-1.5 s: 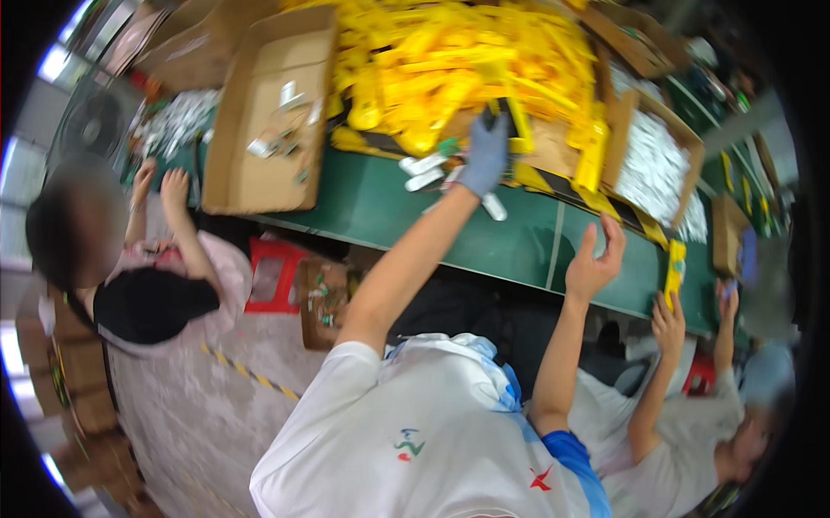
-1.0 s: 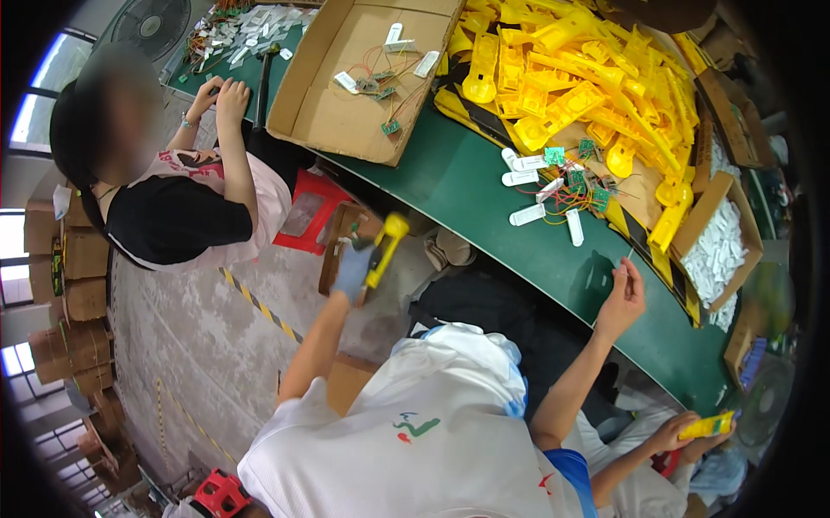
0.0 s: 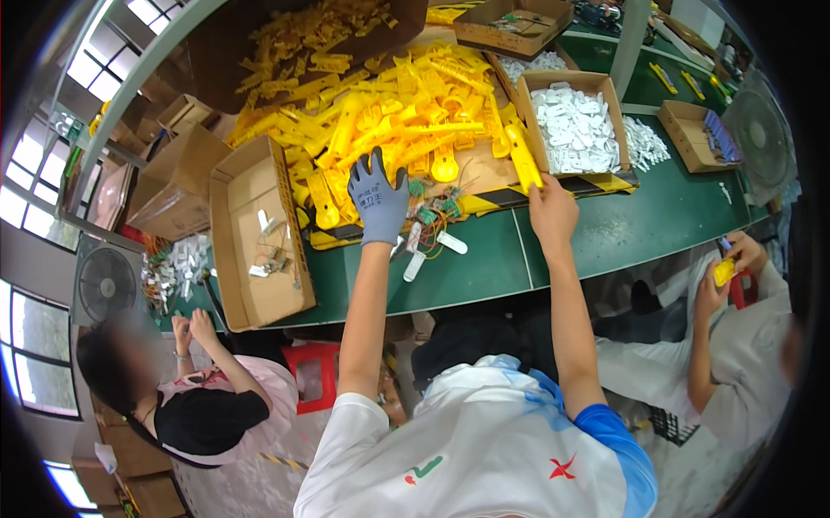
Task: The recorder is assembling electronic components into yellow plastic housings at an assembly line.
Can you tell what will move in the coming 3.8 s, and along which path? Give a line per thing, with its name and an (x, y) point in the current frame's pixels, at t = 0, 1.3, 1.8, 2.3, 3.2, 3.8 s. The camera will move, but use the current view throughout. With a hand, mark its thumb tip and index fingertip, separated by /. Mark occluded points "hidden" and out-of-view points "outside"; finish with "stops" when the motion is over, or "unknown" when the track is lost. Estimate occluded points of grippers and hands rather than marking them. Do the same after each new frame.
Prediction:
yellow plastic housing: (523, 158) (521, 136) stops
yellow plastic housing: hidden (404, 325) (425, 280) (464, 322) (457, 265) (426, 251)
wired circuit board with white module: (450, 240) (452, 241) (535, 191) (504, 282) (511, 291) (523, 294)
left hand: (401, 172)/(380, 153) (425, 341)/(425, 302) (445, 297)/(451, 263) (478, 318)/(484, 282) (489, 292)/(479, 252) (437, 283)/(446, 247)
right hand: (533, 187)/(546, 178) (458, 247)/(464, 232) (534, 194)/(531, 188) (494, 284)/(494, 286) (524, 276)/(505, 274) (533, 295)/(525, 284)

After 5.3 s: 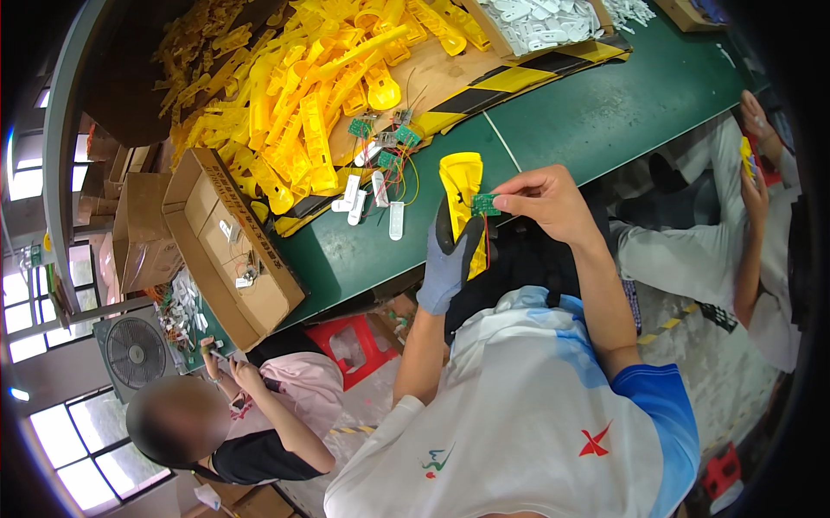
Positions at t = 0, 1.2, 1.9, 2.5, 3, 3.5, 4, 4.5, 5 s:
yellow plastic housing: (464, 211) (461, 218) (459, 216) (467, 207) (480, 198) (483, 203) (476, 208) (476, 208) (603, 99)
wired circuit board with white module: (485, 205) (460, 197) (452, 200) (453, 189) (466, 182) (470, 191) (464, 189) (470, 192) (603, 97)
small white plastic cover: hidden hidden hidden (541, 89) (501, 176) (493, 176) (486, 185) (487, 188) hidden
left hand: (469, 215)/(470, 201) (445, 205)/(468, 203) (461, 196)/(470, 197) (468, 185)/(465, 165) (483, 186)/(467, 167) (481, 197)/(458, 169) (477, 195)/(469, 177) (479, 197)/(474, 182) (469, 235)/(433, 191)
right hand: (499, 200)/(494, 192) (471, 196)/(474, 189) (549, 84)/(543, 83) (539, 85)/(531, 58) (492, 190)/(483, 169) (495, 192)/(484, 164) (492, 205)/(483, 174) (497, 209)/(486, 176) (614, 130)/(616, 84)

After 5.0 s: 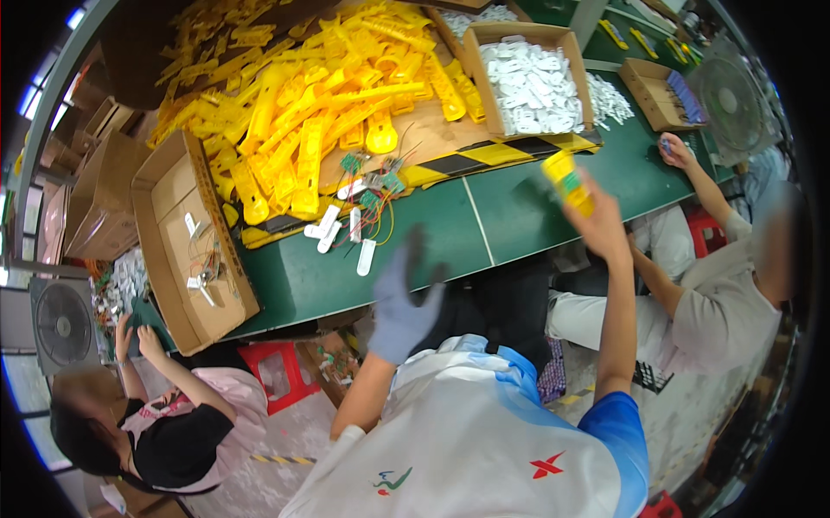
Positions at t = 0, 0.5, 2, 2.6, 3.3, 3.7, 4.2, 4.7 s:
yellow plastic housing: (568, 184) (678, 225) stops
wired circuit board with white module: (569, 183) (672, 171) hidden hidden hidden hidden hidden hidden
yellow plastic housing: (309, 166) (309, 166) hidden hidden (322, 156) (359, 165) (359, 314) (325, 302)
left hand: (434, 278)/(413, 235) (371, 265)/(356, 245) (340, 175)/(324, 153) (322, 186)/(305, 168) (332, 179)/(308, 163) (320, 200)/(279, 175) (343, 318)/(316, 305) (341, 308)/(325, 289)
right hand: (572, 211)/(583, 174) (545, 335)/(515, 286) (686, 435)/(672, 492) (314, 446)/(336, 422) (291, 497)/(267, 395) (618, 485)/(499, 483) (378, 297)/(379, 291) (408, 289)/(383, 259)

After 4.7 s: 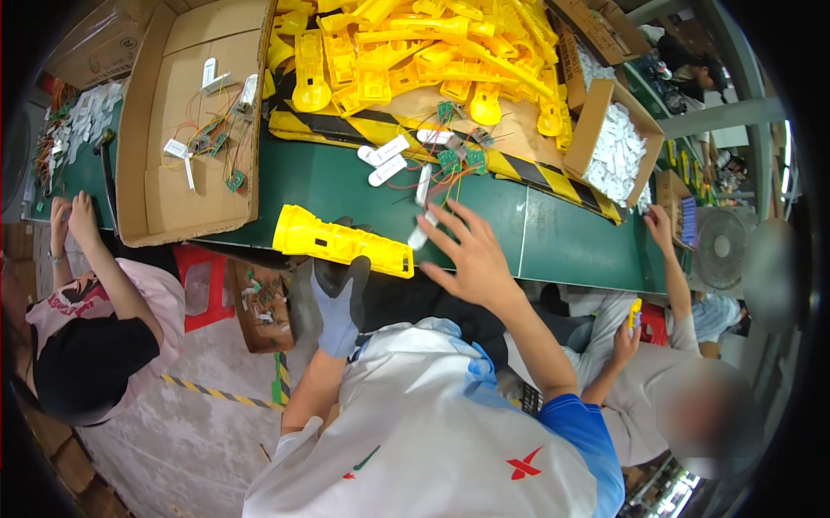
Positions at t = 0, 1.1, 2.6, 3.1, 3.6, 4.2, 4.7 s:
yellow plastic housing: (344, 242) (425, 209) (469, 169) (447, 210) (443, 240) (496, 261) (538, 232)
wired circuit board with white module: (423, 231) (569, 230) (527, 245) (522, 237) (535, 242) (556, 291) (566, 288)
white module with wires: hidden (601, 179) (522, 186) stops
left hand: (361, 256)/(343, 225) (442, 232)/(432, 197) (481, 195)/(474, 163) (462, 239)/(446, 190) (467, 261)/(471, 213) (489, 274)/(491, 210) (537, 275)/(538, 178)
right hand: (433, 263)/(426, 222) (618, 179)/(598, 167) (523, 251)/(526, 226) (514, 253)/(521, 224) (517, 251)/(521, 224) (552, 273)/(546, 226) (559, 300)/(526, 256)

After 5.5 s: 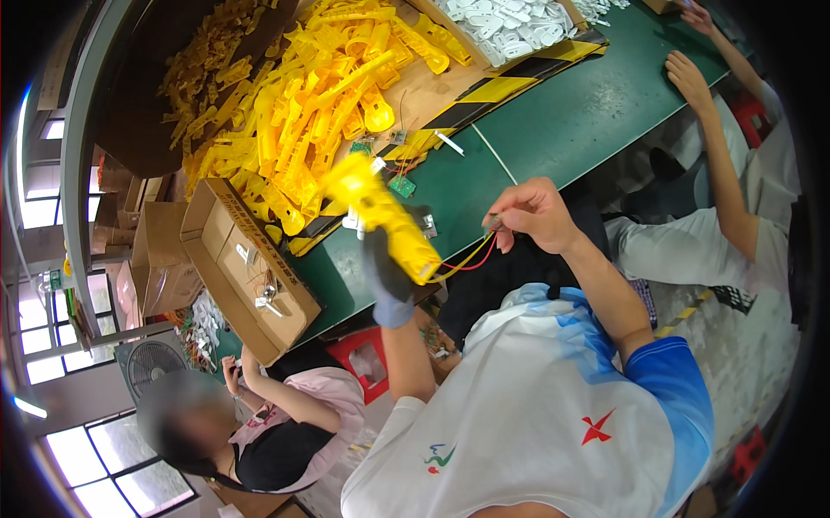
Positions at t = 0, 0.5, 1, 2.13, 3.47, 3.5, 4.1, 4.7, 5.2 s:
yellow plastic housing: (381, 218) (446, 228) (463, 233) (463, 232) (462, 236) (460, 237) (463, 239) (447, 224) (448, 214)
wired circuit board with white module: (493, 224) (455, 215) (467, 220) (465, 215) (460, 219) (457, 221) (458, 220) (439, 207) (438, 197)
small white plastic cover: hidden hidden hidden hidden hidden hidden hidden (519, 52) (535, 33)
left hand: (381, 234)/(388, 201) (452, 225)/(450, 211) (469, 229)/(471, 222) (439, 222)/(472, 224) (445, 227)/(471, 228) (443, 228)/(470, 229) (458, 223)/(477, 227) (445, 208)/(452, 202) (445, 197)/(440, 180)
right hand: (502, 215)/(493, 221) (468, 214)/(464, 205) (482, 223)/(478, 214) (482, 215)/(479, 209) (474, 217)/(478, 216) (471, 220)/(476, 219) (472, 220)/(473, 205) (529, 52)/(525, 44) (530, 34)/(527, 23)

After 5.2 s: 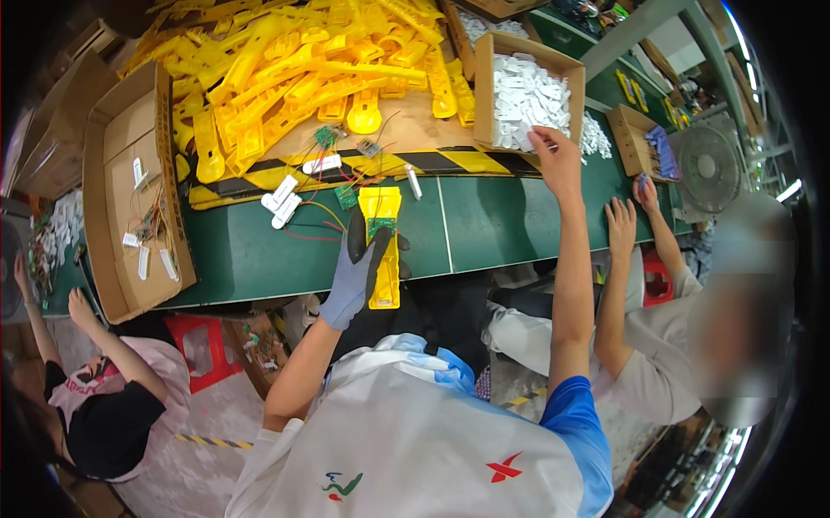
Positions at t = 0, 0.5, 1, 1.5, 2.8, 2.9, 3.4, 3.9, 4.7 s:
yellow plastic housing: (381, 246) (373, 248) (364, 252) (374, 256) (500, 228) (572, 202) (708, 296) stops
wired circuit board with white module: (381, 227) (388, 225) (387, 225) (396, 229) (499, 228) (569, 206) (592, 209) (592, 209) hidden
white module with wires: (414, 183) (414, 183) (414, 183) (414, 183) (414, 183) (414, 183) (414, 184) (531, 227) (471, 243)
small white plastic cover: (534, 139) (406, 232) (414, 227) (411, 226) hidden hidden hidden hidden hidden
yellow plastic housing: hidden hidden hidden hidden hidden hidden hidden (405, 87) (417, 222)
left hand: (385, 229)/(382, 209) (391, 232)/(382, 210) (400, 238)/(382, 213) (393, 240)/(381, 209) (427, 291)/(428, 237) (409, 266)/(406, 216) (345, 115)/(332, 81) (382, 101)/(382, 88) (385, 243)/(392, 233)
right hand: (531, 137)/(534, 127) (413, 235)/(410, 213) (409, 234)/(407, 221) (412, 236)/(411, 214) (503, 240)/(511, 213) (558, 214)/(572, 203) (413, 196)/(425, 181) (513, 228)/(519, 224) (459, 235)/(467, 216)

